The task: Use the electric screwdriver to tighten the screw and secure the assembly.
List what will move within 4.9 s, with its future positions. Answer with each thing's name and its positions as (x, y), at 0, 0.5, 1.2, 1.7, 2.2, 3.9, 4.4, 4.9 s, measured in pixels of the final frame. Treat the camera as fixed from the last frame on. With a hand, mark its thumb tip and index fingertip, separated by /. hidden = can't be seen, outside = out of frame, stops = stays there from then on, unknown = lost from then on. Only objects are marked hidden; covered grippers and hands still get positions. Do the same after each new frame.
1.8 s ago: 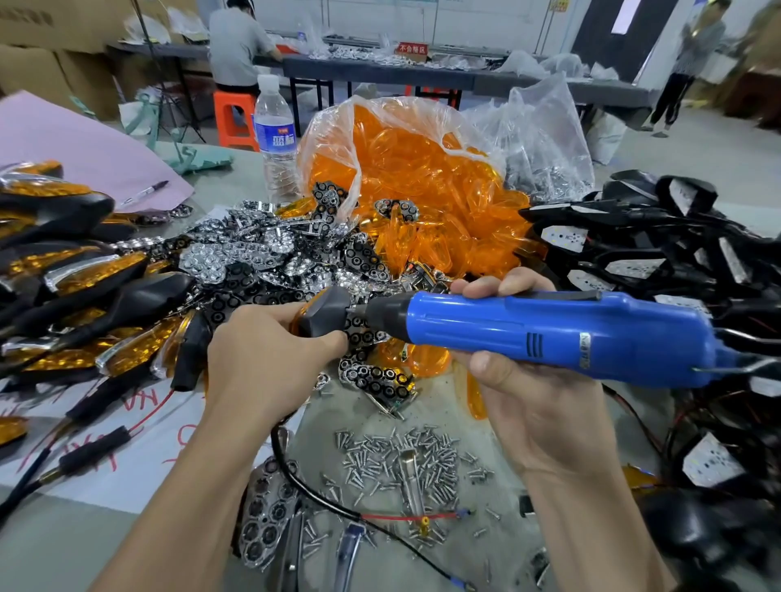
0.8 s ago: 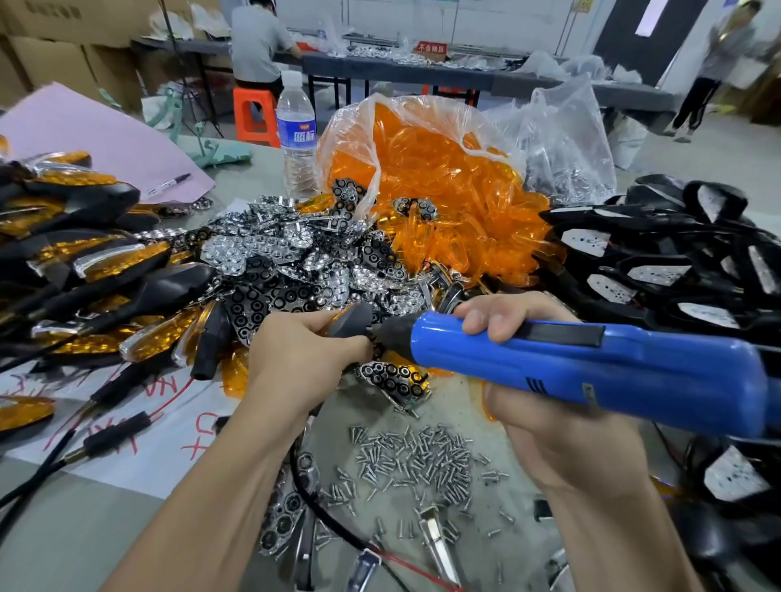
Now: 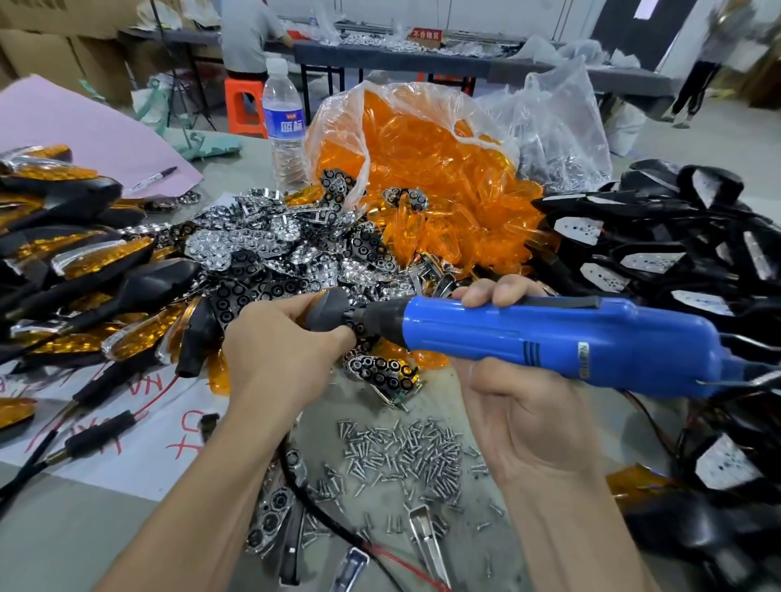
blue electric screwdriver: (543, 337) (551, 330) (555, 341) (552, 343) (544, 334) (553, 337) (555, 341) (557, 344)
assembled black and amber turn signal: (325, 311) (321, 293) (323, 303) (326, 308) (325, 301) (340, 313) (343, 306) (336, 315)
left hand: (354, 329)/(354, 298) (352, 314)/(346, 280) (351, 326)/(349, 291) (354, 330)/(349, 300) (355, 326)/(345, 294) (363, 331)/(345, 342) (365, 326)/(339, 339) (363, 336)/(342, 348)
right hand: (457, 378)/(490, 317) (502, 360)/(549, 293) (461, 381)/(498, 316) (461, 384)/(492, 322) (463, 368)/(502, 302) (501, 344)/(546, 306) unknown

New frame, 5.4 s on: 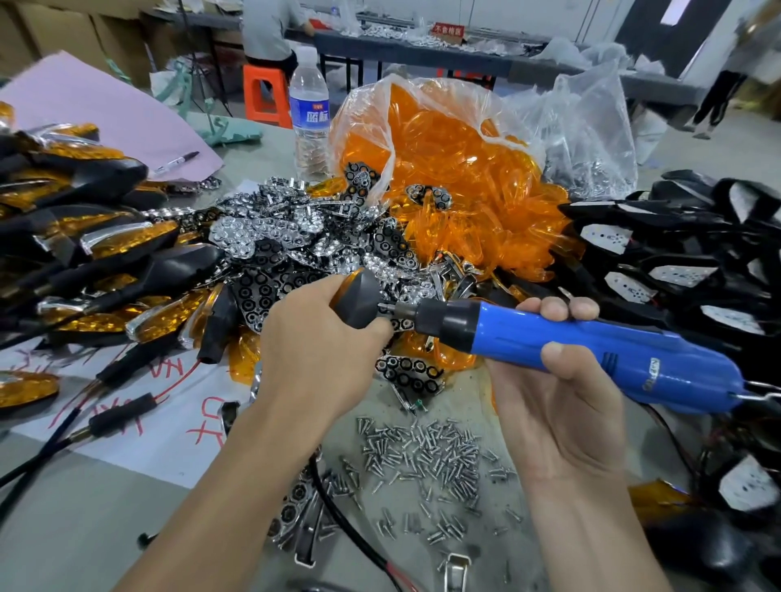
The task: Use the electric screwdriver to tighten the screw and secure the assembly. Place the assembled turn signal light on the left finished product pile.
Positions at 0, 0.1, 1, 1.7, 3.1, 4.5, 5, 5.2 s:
blue electric screwdriver: (574, 348) (562, 348) (553, 346) (499, 345) (471, 345) (503, 398) stops
assembled black and amber turn signal: (355, 299) (351, 295) (294, 240) (244, 326) (235, 352) (231, 340) stops
chrome trim strip: hidden hidden hidden hidden hidden (347, 358) (356, 338) (365, 325)
left hand: (377, 317)/(344, 331) (374, 313)/(341, 328) (279, 205)/(316, 219) (246, 348)/(255, 292) (214, 372)/(220, 336) (318, 381)/(340, 351) (354, 362)/(345, 291) (349, 364)/(363, 280)
right hand: (531, 355)/(583, 317) (532, 350)/(575, 315) (515, 346)/(551, 302) (459, 343)/(473, 307) (411, 309)/(433, 311) (434, 400)/(396, 378) (533, 361)/(493, 333) (526, 370)/(498, 338)

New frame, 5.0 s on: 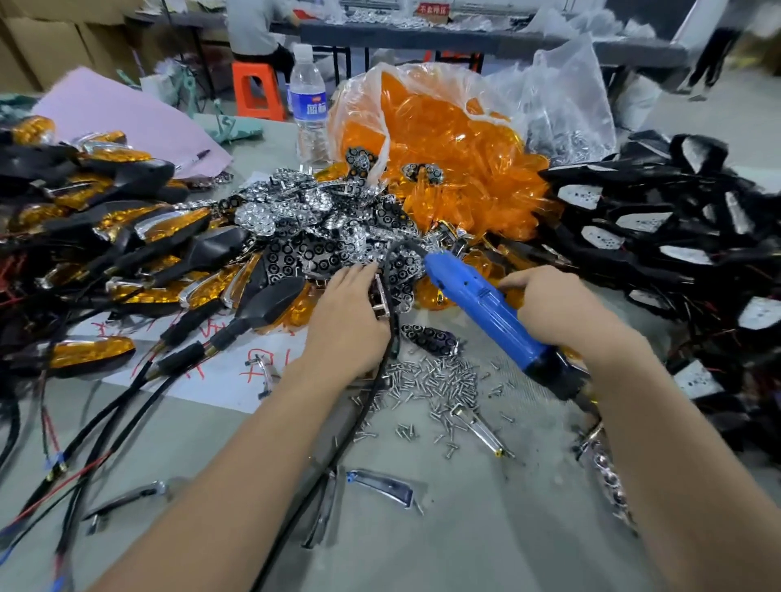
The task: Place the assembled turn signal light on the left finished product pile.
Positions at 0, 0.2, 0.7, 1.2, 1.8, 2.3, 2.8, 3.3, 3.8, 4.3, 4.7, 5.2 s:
amber lampshade lens: hidden (521, 297) (524, 264) (414, 278) (389, 296) (401, 317) (405, 307) (418, 301) (417, 299) (402, 307) (399, 313) (401, 313)
chrome trim strip: (379, 297) (386, 284) (401, 312) (409, 335) (428, 305) (443, 282) (449, 283) (435, 291) (435, 287) (419, 304) stops
left hand: (379, 317)/(367, 257) (375, 317)/(383, 246) (389, 298)/(401, 254) (420, 279)/(429, 257) (385, 278)/(398, 265) (406, 304)/(419, 274) (405, 307)/(411, 274) (418, 306)/(426, 279) (418, 305)/(428, 278) (402, 313)/(411, 287) (401, 321)/(417, 296) (402, 323)/(421, 303)
right hand: (532, 306)/(497, 287) (527, 316)/(501, 291) (562, 246)/(545, 243) (431, 292)/(418, 296) (410, 320)/(413, 325) (427, 298)/(422, 289) (446, 301)/(446, 269) (433, 303)/(432, 289) (440, 295)/(439, 289) (430, 306)/(415, 288) (421, 304)/(408, 291) (422, 305)/(410, 289)

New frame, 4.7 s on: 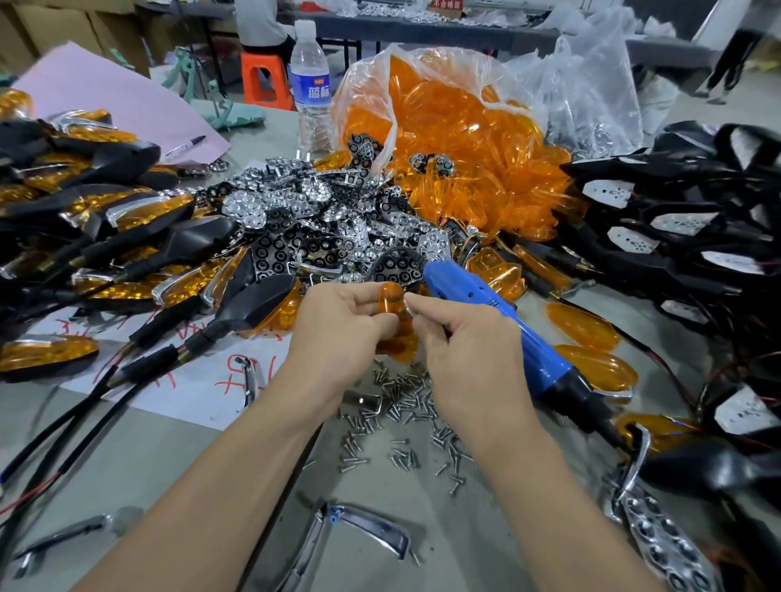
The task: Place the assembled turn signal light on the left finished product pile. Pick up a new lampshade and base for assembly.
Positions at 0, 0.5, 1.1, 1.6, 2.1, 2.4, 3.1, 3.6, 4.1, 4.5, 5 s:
amber lampshade lens: (394, 320) (399, 318) (399, 301) (395, 316) (404, 313) (391, 287) (397, 273) (385, 279) (388, 286) (406, 284) (431, 345)
chrome trim strip: (409, 310) (411, 310) (412, 301) (405, 314) (413, 309) (411, 295) (400, 298) (396, 292) (396, 299) (404, 310) hidden
left hand: (397, 328)/(415, 301) (397, 331)/(420, 309) (400, 317)/(424, 285) (396, 329)/(418, 304) (405, 301)/(420, 295) (396, 277)/(395, 263) (389, 266)/(385, 242) (382, 260)/(378, 254) (380, 271)/(381, 259) (398, 289)/(381, 255) (413, 333)/(414, 295)
right hand: (419, 310)/(406, 294) (421, 311)/(407, 292) (418, 306)/(401, 285) (412, 317)/(397, 302) (416, 312)/(398, 290) (419, 303)/(412, 285) (411, 308)/(416, 293) (402, 309)/(433, 279) (404, 312)/(391, 299) (412, 329)/(412, 314) (557, 293)/(538, 298)

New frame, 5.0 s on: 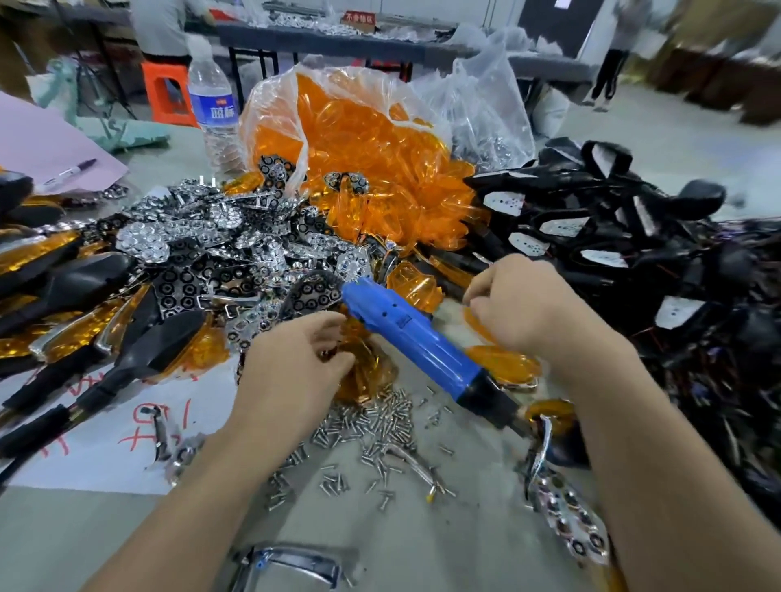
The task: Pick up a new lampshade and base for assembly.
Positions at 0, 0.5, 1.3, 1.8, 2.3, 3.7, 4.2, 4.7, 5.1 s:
black base with white LED board and cable: hidden hidden (318, 298) (329, 309) (310, 308) (323, 313) (318, 315) (330, 322) (330, 328)
left hand: (348, 354)/(346, 315) (343, 316)/(349, 291) (325, 302)/(322, 273) (329, 301)/(347, 283) (306, 293)/(328, 289) (326, 297)/(337, 288) (317, 296)/(324, 285) (328, 300)/(336, 295) (322, 294)/(331, 290)
right hand: (478, 301)/(463, 307) (520, 294)/(518, 297) (379, 327)/(382, 350) (336, 288)/(336, 268) (375, 244)/(352, 220) (358, 315)/(349, 302) (343, 330)/(329, 302) (325, 323)/(332, 304) (331, 313)/(336, 316)

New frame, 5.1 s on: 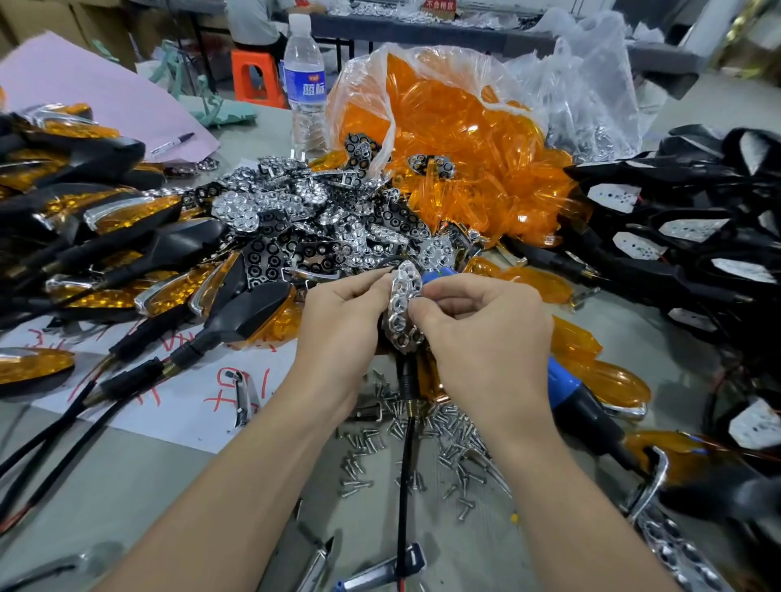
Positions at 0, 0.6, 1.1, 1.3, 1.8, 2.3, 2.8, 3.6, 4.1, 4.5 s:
amber lampshade lens: (431, 378) (431, 378) (431, 378) (431, 378) (411, 361) (415, 304) (401, 287) (414, 283) (407, 288) (419, 281)
chrome trim strip: hidden hidden hidden hidden hidden (424, 316) (416, 294) (427, 289) (421, 299) (433, 293)
black base with white LED board and cable: (403, 312) (408, 306) (402, 294) (392, 298) (359, 292) (383, 302) (389, 306) (399, 303) (388, 302) (400, 304)
chrome multi-hole reflector: (404, 305) (406, 301) (401, 287) (391, 291) (357, 286) (380, 285) (378, 278) hidden hidden hidden
left hand: (395, 275)/(403, 273) (406, 299)/(415, 273) (404, 303)/(410, 259) (395, 309)/(401, 261) (362, 299)/(366, 263) (389, 321)/(391, 275) (392, 305)/(405, 268) (395, 307)/(394, 251) (397, 297)/(391, 253) (397, 297)/(400, 258)
right hand: (407, 296)/(415, 299) (409, 294)/(423, 295) (397, 294)/(410, 274) (401, 322)/(399, 286) (419, 352)/(421, 340) (389, 330)/(420, 312) (390, 321)/(395, 269) (404, 323)/(403, 255) (379, 321)/(387, 277) (396, 321)/(405, 262)

